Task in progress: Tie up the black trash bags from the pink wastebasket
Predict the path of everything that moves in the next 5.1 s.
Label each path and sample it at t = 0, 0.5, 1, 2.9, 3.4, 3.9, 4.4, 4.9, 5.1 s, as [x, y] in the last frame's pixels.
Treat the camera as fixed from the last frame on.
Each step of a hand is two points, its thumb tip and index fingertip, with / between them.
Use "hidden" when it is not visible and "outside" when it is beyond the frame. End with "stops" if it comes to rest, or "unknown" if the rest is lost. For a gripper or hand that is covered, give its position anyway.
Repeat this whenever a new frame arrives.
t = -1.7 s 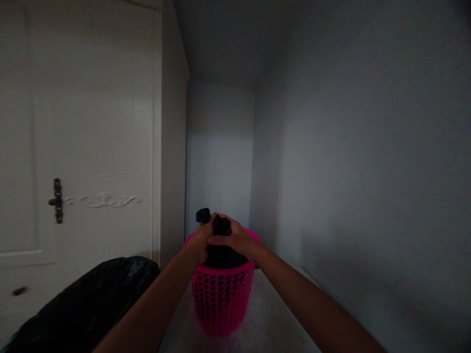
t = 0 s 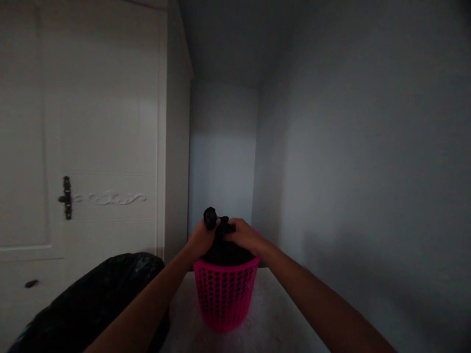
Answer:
knotted black trash bag: [226, 252] [223, 251] [226, 251] [320, 278] [324, 290] [326, 289] [330, 287] stops
loose black trash bag: [99, 300] [99, 300] [99, 300] [99, 300] [99, 300] [101, 305] [171, 205] [229, 222] [241, 238]
pink perforated wastebasket: [225, 285] [225, 285] [225, 285] [225, 275] [226, 279] stops
left hand: [225, 222]/[222, 226] [221, 215]/[220, 220] [199, 220]/[196, 226] [216, 304]/[195, 281] [144, 338]/[131, 309] [94, 296]/[96, 287] [182, 176]/[187, 181] [230, 219]/[229, 215] [222, 255]/[217, 212]
right hand: [225, 240]/[224, 231] [231, 229]/[219, 221] [256, 242]/[249, 246] [335, 277]/[345, 274] [336, 294]/[343, 291] unknown

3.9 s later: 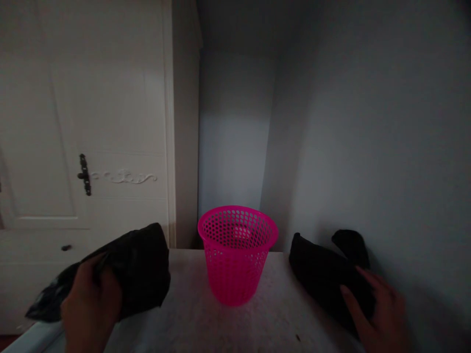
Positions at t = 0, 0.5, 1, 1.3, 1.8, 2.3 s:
knotted black trash bag: [343, 279] [354, 280] stops
loose black trash bag: [114, 275] [178, 179] [241, 204] [254, 221] [252, 216] [244, 216]
pink perforated wastebasket: [236, 256] [236, 256] [236, 256] [236, 256] [236, 256] [228, 261]
left hand: [110, 265]/[112, 256] [190, 150]/[196, 157] [243, 201]/[241, 197] [232, 236]/[228, 193] [239, 243]/[239, 225] [195, 234]/[206, 224]

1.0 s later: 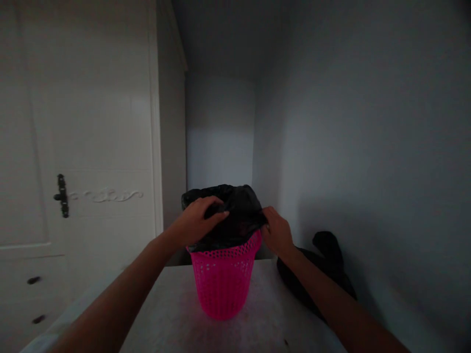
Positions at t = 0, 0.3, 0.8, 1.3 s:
loose black trash bag: [224, 215] [236, 229] [231, 225] [225, 226]
left hand: [225, 212]/[224, 208] [218, 247]/[212, 206] [225, 253]/[224, 236] [182, 248]/[192, 237]
right hand: [264, 222]/[257, 218] [274, 254]/[273, 247] [263, 246]/[263, 254] [260, 258]/[257, 254]

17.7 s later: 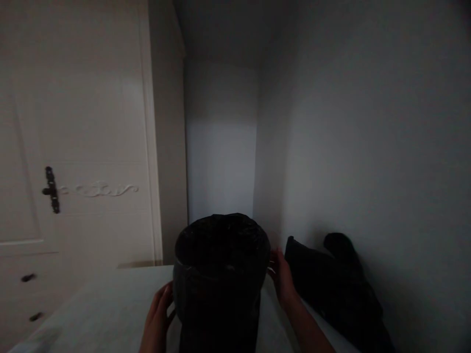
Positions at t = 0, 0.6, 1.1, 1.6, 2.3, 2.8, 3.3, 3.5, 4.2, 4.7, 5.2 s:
loose black trash bag: [221, 281] [217, 282] [216, 290] [220, 295] [219, 299] [218, 298] [213, 301] [217, 296] [215, 296] [208, 294] [211, 294]
left hand: [170, 289]/[176, 286] [172, 252]/[177, 251] [183, 250]/[181, 247] [158, 276]/[155, 274] [183, 281]/[183, 278] [178, 275]/[181, 272] [178, 283]/[178, 285] [166, 275]/[175, 276] [177, 251]/[177, 250] [177, 237]/[177, 243] [187, 246]/[187, 239]
right hand: [277, 248]/[266, 253] [264, 228]/[263, 237] [261, 230]/[262, 234] [271, 238]/[264, 248] [259, 252]/[259, 256] [267, 233]/[264, 235] unknown

